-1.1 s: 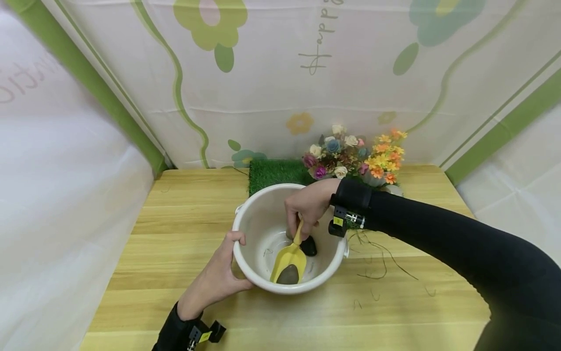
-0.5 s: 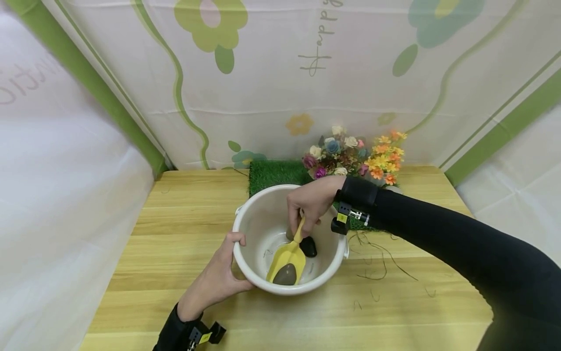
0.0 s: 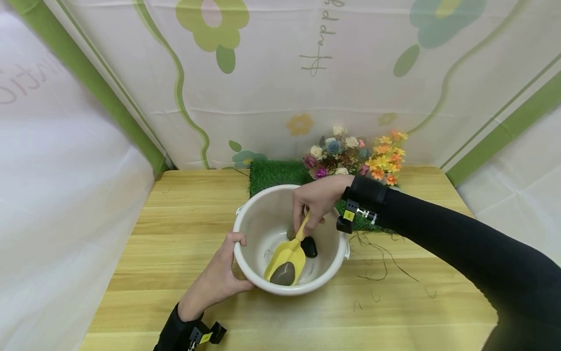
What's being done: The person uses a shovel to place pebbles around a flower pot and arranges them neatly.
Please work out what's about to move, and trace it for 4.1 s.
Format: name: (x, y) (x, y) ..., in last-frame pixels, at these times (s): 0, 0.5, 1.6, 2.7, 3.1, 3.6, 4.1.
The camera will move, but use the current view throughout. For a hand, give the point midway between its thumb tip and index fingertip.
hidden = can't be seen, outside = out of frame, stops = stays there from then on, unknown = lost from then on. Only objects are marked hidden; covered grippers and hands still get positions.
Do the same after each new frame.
yellow toy shovel: (294, 247) (294, 244) (319, 213) (391, 197) (398, 201) (400, 205) (400, 207)
gray-brown pebble: (283, 274) (281, 273) (294, 228) (367, 193) (375, 194) (378, 197) (378, 199)
right hand: (302, 236) (305, 232) (342, 204) (419, 200) (425, 206) (423, 212) (421, 214)

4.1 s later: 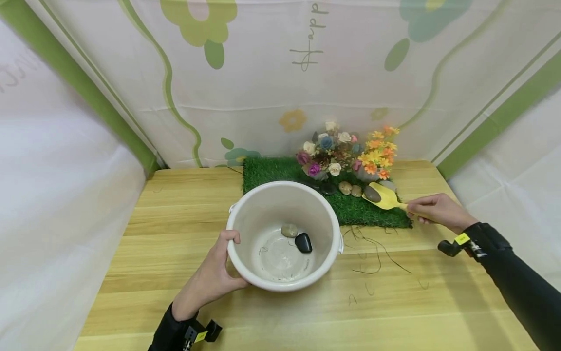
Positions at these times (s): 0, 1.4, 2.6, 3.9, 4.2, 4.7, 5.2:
yellow toy shovel: (393, 202) (395, 200) (401, 200) (371, 212) (362, 221) (355, 223) hidden
right hand: (413, 208) (409, 205) (418, 205) (385, 223) (372, 231) (360, 232) unknown

